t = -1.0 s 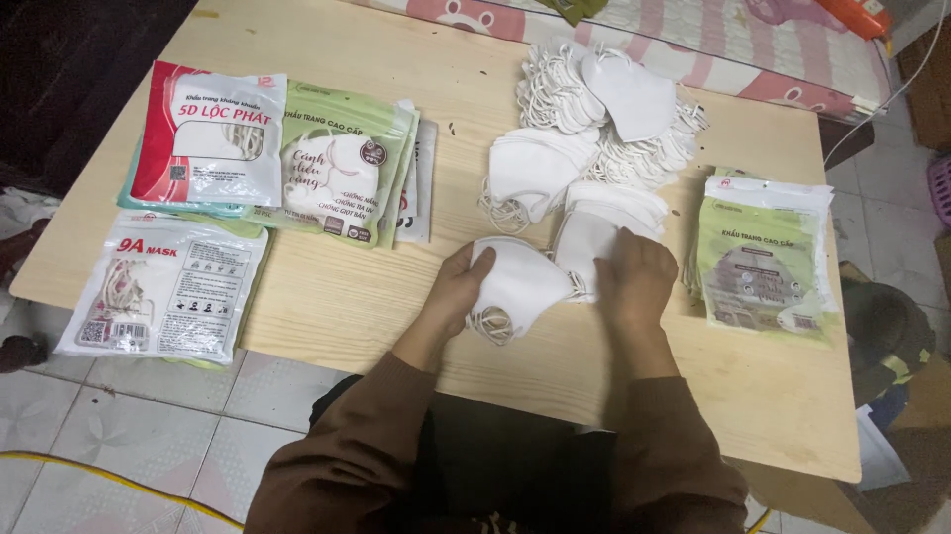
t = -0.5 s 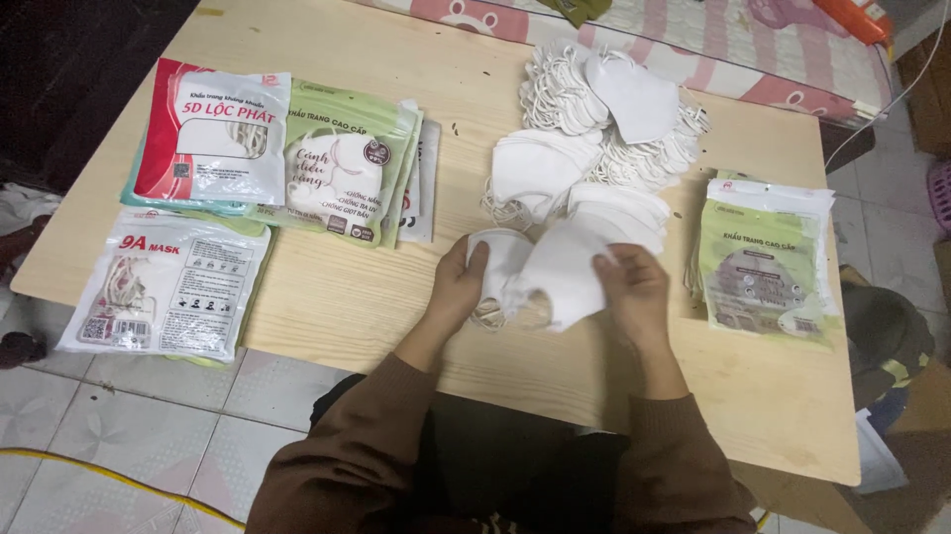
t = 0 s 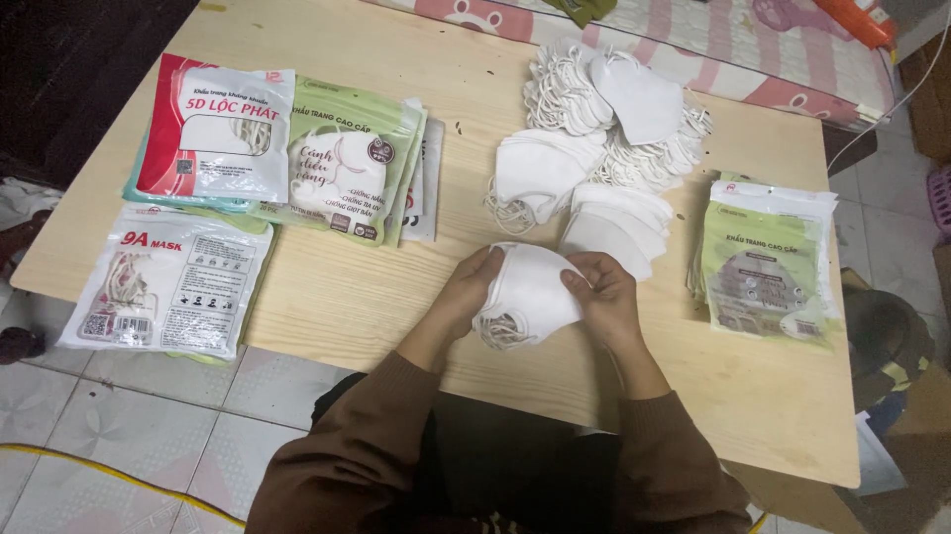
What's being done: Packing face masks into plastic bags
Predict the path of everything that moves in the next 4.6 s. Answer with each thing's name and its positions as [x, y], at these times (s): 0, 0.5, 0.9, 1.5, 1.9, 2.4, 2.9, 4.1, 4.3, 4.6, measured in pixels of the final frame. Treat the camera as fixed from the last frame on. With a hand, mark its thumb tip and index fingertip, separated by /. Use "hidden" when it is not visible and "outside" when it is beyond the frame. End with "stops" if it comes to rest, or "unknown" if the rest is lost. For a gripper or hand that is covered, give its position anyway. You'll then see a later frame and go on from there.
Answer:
stack of white face masks: [525, 295] [524, 295] [515, 296] [530, 296] [526, 295] [514, 285] [511, 280] [521, 294] stops
white face mask: [533, 288] [532, 288] [545, 293] [537, 290] [533, 287] [522, 278] [519, 275] hidden hidden hidden
white face mask: [602, 242] [602, 242] [602, 242] [593, 248] [594, 252] [600, 254] [604, 256] [532, 287] stops
left hand: [502, 248]/[516, 246] [508, 254]/[517, 250] [504, 249]/[512, 247] [515, 267]/[511, 235] [509, 265]/[524, 256] [497, 259]/[511, 250] [500, 252]/[506, 246] stops
right hand: [564, 273]/[570, 261] [566, 271]/[572, 262] [578, 271]/[582, 265] [607, 257]/[635, 234] [617, 257]/[628, 246] [640, 253]/[641, 245] [661, 247]/[657, 241] [625, 255]/[634, 247] [632, 253]/[638, 246] [661, 247]/[664, 242]

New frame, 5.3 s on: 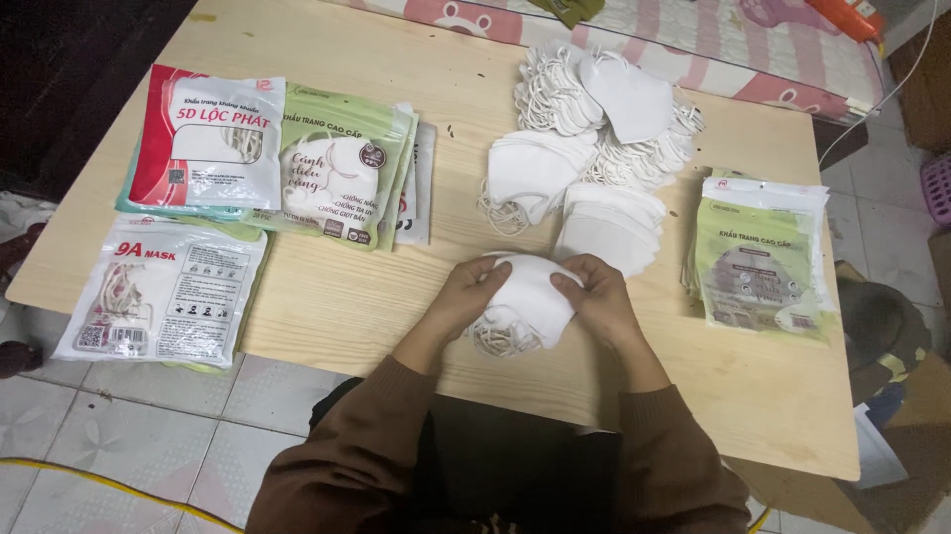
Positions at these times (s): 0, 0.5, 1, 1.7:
white face mask: [597, 242] [586, 251] [592, 260] [532, 286]
right hand: [553, 277]/[559, 271] [603, 262]/[632, 231] [612, 247]/[620, 242] [576, 254]/[578, 250]

